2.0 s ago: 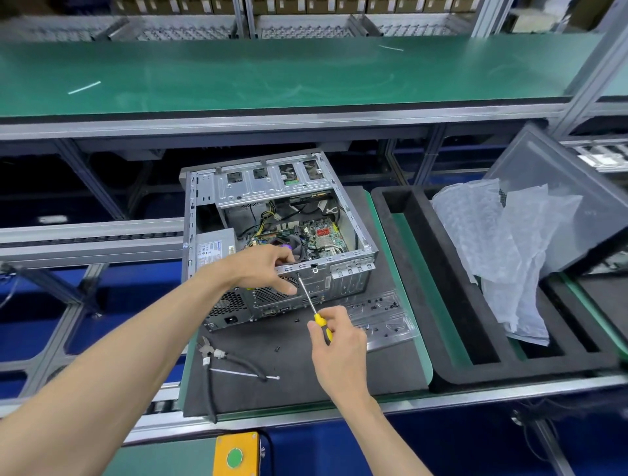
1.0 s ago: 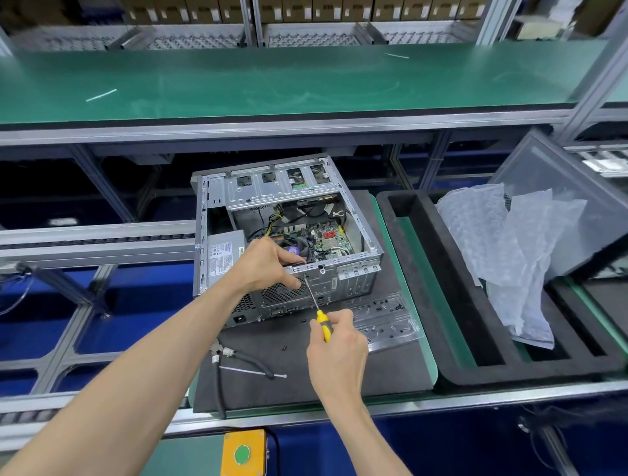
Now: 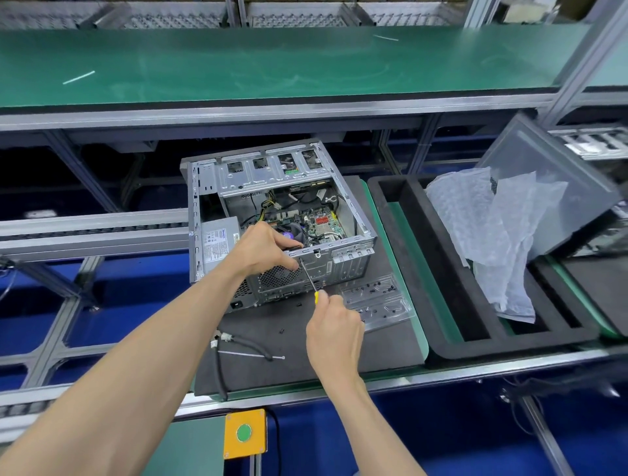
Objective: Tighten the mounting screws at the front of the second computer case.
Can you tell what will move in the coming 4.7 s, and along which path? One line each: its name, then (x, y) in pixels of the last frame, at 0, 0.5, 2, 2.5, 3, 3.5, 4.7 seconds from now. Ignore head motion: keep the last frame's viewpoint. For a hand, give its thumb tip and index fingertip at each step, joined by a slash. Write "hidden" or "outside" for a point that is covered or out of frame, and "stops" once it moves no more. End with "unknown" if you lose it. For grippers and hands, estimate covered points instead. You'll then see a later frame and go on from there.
left hand: (299, 264)/(300, 247) (301, 265)/(297, 248) (300, 268)/(299, 250) (299, 267)/(293, 254) (298, 266)/(291, 252) (288, 249)/(283, 252) (293, 272)/(289, 251)
right hand: (324, 288)/(323, 307) (323, 290)/(321, 314) (310, 303)/(319, 298) (312, 302)/(320, 305) (313, 296)/(319, 312) stops

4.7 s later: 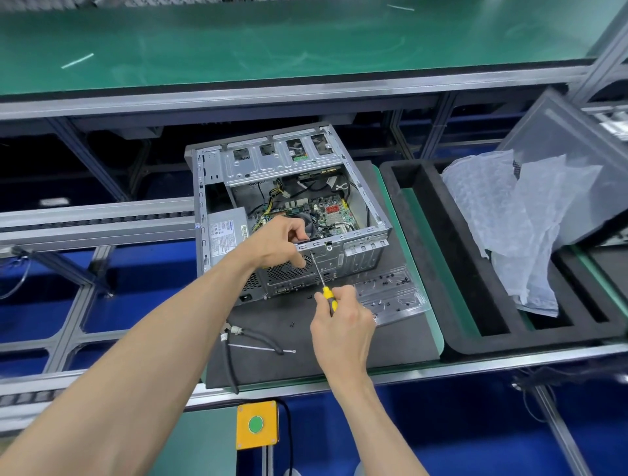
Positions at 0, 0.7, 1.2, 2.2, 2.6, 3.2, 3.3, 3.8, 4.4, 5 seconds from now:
right hand: (320, 293)/(329, 297) (324, 288)/(322, 300) (330, 284)/(327, 296) (327, 288)/(337, 295) (332, 285)/(332, 299) (326, 287)/(338, 289) (334, 279)/(337, 298) (332, 281)/(329, 310) (341, 280)/(324, 309) (324, 287)/(334, 295)

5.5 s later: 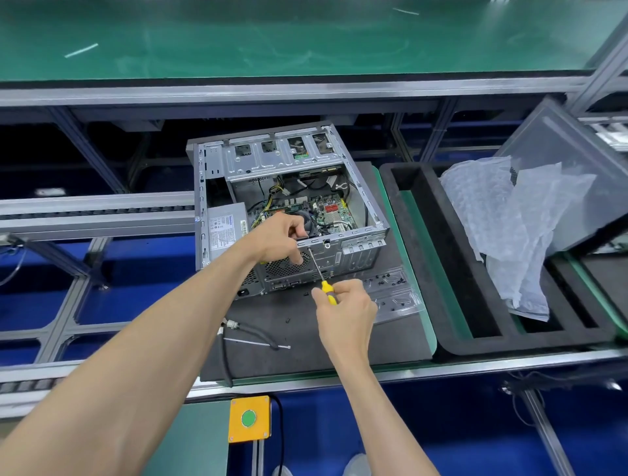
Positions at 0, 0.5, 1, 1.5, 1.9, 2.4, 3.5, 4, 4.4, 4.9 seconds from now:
yellow-handled screwdriver: (325, 284) (326, 284) (325, 284) (328, 289) (332, 308) (324, 317) (321, 327) (320, 320) (300, 319) (289, 318)
small black screw: (287, 320) (287, 320) (287, 320) (287, 320) (291, 310) (295, 300) (292, 303) (300, 287) (283, 288) (275, 288)
left hand: (301, 262)/(296, 240) (299, 263)/(297, 240) (299, 263)/(296, 240) (299, 258)/(301, 239) (294, 319)/(288, 316) (289, 301)/(296, 299) (285, 302)/(290, 298) (316, 217)/(294, 235) (324, 227)/(304, 226) (322, 229)/(306, 227)
right hand: (319, 285)/(328, 294) (320, 282)/(328, 294) (321, 280)/(322, 301) (330, 289)/(325, 302) (331, 309)/(327, 322) (323, 319)/(321, 328) (315, 332)/(315, 328) (316, 320)/(313, 326) (300, 321)/(295, 323) (289, 318)/(286, 320)

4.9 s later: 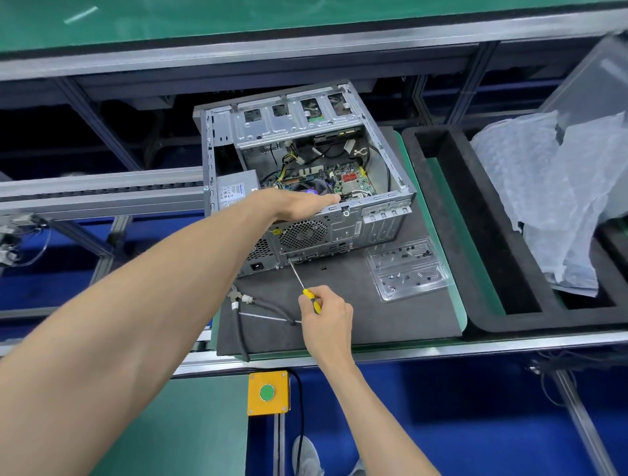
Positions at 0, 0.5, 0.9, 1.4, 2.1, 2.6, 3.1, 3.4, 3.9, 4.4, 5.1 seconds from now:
yellow-handled screwdriver: (306, 292) (301, 290) (296, 290) (298, 289) (295, 285) (295, 287) (301, 287) (295, 288) stops
left hand: (341, 195)/(322, 196) (339, 194)/(324, 197) (337, 193)/(320, 196) (335, 194)/(320, 196) (331, 196)/(312, 213) (331, 193)/(311, 196) (330, 193)/(311, 206) (328, 195)/(310, 212) (330, 196)/(310, 214) (330, 194)/(309, 202) (330, 193)/(309, 201)
right hand: (306, 292)/(302, 294) (299, 292)/(297, 291) (289, 292)/(302, 293) (288, 296)/(295, 298) (297, 288)/(297, 295) (288, 287)/(295, 291) (295, 288)/(303, 292) (296, 282)/(292, 293) (297, 285)/(287, 291) (298, 285)/(288, 294) (288, 288)/(295, 294)

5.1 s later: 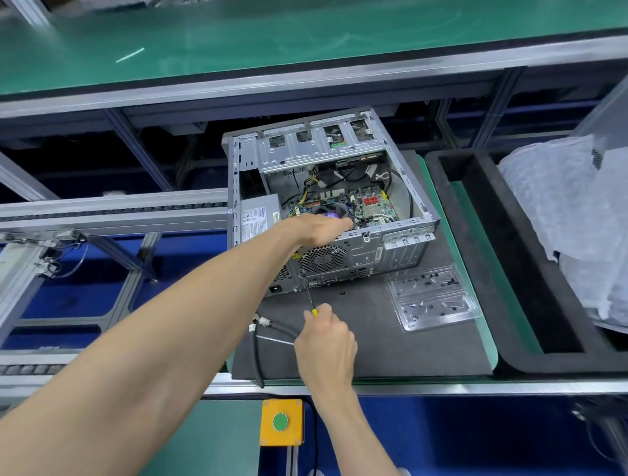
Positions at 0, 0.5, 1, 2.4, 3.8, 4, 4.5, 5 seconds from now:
yellow-handled screwdriver: (314, 310) (318, 311) (317, 310) (321, 308) (314, 314) (341, 321) (372, 329) (355, 320)
small black screw: (342, 292) (342, 292) (342, 292) (342, 292) (342, 292) (342, 292) (337, 285) (332, 277)
left hand: (351, 217)/(329, 225) (350, 219)/(328, 226) (351, 219)/(329, 237) (350, 218)/(326, 239) (351, 212)/(325, 243) (354, 214)/(340, 220) (343, 289)/(340, 290) (332, 284)/(335, 279)
right hand: (306, 313)/(313, 320) (309, 312)/(318, 320) (313, 308)/(316, 317) (312, 309)/(324, 311) (318, 306)/(308, 318) (345, 312)/(335, 323) (375, 322)/(367, 334) (357, 314)/(349, 325)

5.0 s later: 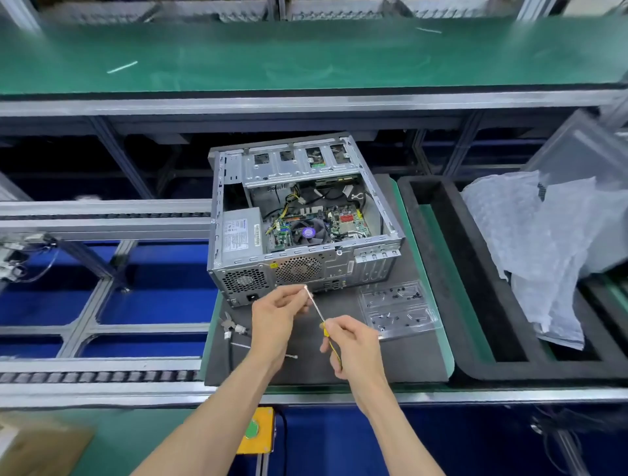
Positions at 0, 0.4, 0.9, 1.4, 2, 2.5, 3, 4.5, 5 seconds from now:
yellow-handled screwdriver: (325, 327) (304, 316) (299, 309) (287, 303) (284, 301) (282, 301) (282, 311) (287, 299) (286, 300)
small black screw: (305, 287) (280, 272) (279, 266) (275, 266) hidden hidden hidden hidden hidden
left hand: (305, 293)/(308, 288) (274, 271)/(280, 270) (277, 268)/(282, 255) (276, 271)/(274, 252) (278, 273)/(274, 252) (275, 270)/(273, 254) (285, 275)/(271, 256) stops
right hand: (326, 322)/(319, 331) (307, 310)/(297, 322) (301, 313)/(294, 317) (285, 301)/(280, 309) (286, 296)/(279, 320) (286, 298)/(281, 322) (276, 304)/(272, 315) (277, 307)/(287, 311) (276, 301)/(283, 310)

